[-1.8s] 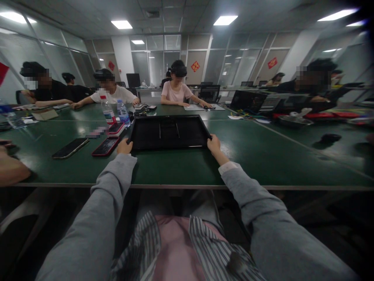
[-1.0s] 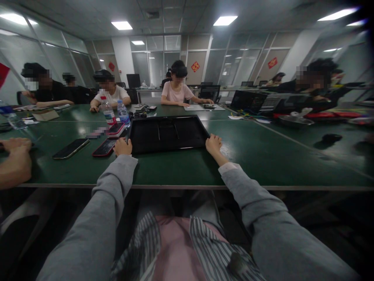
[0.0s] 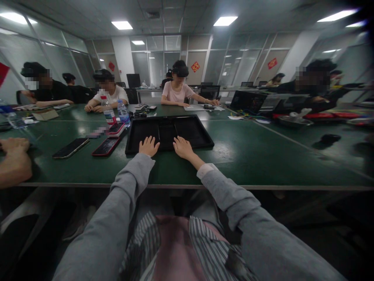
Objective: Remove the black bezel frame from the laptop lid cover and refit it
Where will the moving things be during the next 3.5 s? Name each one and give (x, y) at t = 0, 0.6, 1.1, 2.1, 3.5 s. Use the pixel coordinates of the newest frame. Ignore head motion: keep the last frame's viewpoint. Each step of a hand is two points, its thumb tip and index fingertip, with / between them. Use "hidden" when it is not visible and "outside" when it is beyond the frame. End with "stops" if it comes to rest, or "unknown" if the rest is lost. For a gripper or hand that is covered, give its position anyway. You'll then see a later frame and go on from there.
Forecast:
right hand: (174, 143)/(174, 138) (172, 142)/(171, 138) (131, 164)/(138, 172) (192, 135)/(192, 132) (140, 162)/(140, 156)

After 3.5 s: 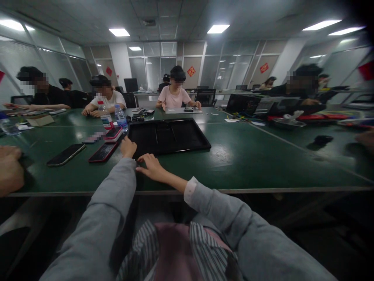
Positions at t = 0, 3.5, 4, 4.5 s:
black bezel frame: (167, 136) hidden (196, 114) (166, 131)
black laptop lid cover: (167, 137) (268, 137) stops

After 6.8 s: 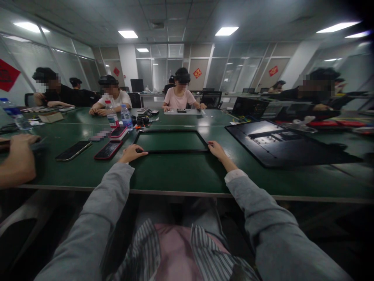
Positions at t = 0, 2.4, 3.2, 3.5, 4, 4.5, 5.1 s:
black bezel frame: (172, 141) (161, 101) (174, 134) (173, 135) (173, 136) (170, 138) (169, 138)
black laptop lid cover: (275, 143) hidden (173, 136) (173, 136) (173, 138) (170, 139) (169, 139)
left hand: (147, 153)/(143, 152) (137, 137)/(135, 139) (147, 149)/(142, 147) (146, 150)/(142, 148) (145, 148)/(140, 143) (132, 143)/(129, 142) (131, 144)/(128, 144)

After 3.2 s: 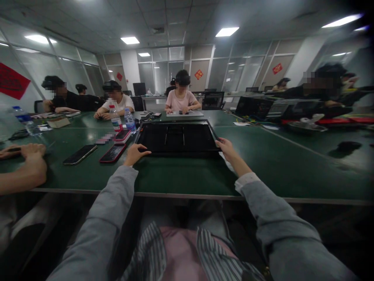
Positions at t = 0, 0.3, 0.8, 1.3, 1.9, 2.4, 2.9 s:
left hand: (150, 152)/(146, 150) (149, 153)/(145, 151) (148, 151)/(143, 145) (136, 146)/(132, 145) (135, 147)/(132, 147) (151, 145)/(149, 140) (162, 150)/(159, 144)
right hand: (214, 139)/(216, 140) (213, 145)/(214, 141) (213, 148)/(213, 144) (213, 148)/(212, 143) (212, 146)/(210, 142) (194, 144)/(199, 137) (172, 149)/(175, 141)

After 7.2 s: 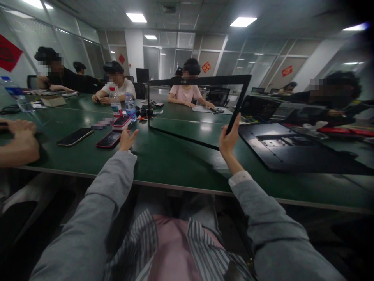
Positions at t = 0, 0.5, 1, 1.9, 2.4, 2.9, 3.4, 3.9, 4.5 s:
black bezel frame: hidden (185, 117) (172, 120) (174, 133) (173, 137) stops
left hand: (137, 131)/(129, 127) (136, 131)/(128, 126) (130, 129)/(130, 132) (135, 137)/(133, 139) stops

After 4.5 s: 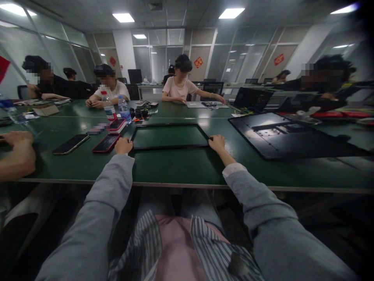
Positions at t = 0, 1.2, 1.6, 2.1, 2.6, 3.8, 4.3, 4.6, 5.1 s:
black bezel frame: (169, 136) (170, 132) (172, 108) (171, 123) (170, 135) (173, 131) (166, 108) (166, 106) (169, 112)
black laptop lid cover: (279, 136) (279, 136) (279, 136) (279, 136) (279, 136) (281, 134) (230, 133) (205, 132) (171, 130)
left hand: (132, 142)/(129, 141) (131, 139)/(129, 137) (128, 131)/(125, 129) (129, 134)/(127, 133) (132, 141)/(130, 141) (146, 145)/(142, 144) (140, 136)/(137, 136) (140, 135)/(136, 136) (142, 138)/(137, 136)
right hand: (210, 140)/(210, 138) (212, 137)/(211, 134) (216, 129)/(217, 126) (213, 133)/(213, 130) (211, 139)/(211, 137) (291, 150)/(320, 153) unknown

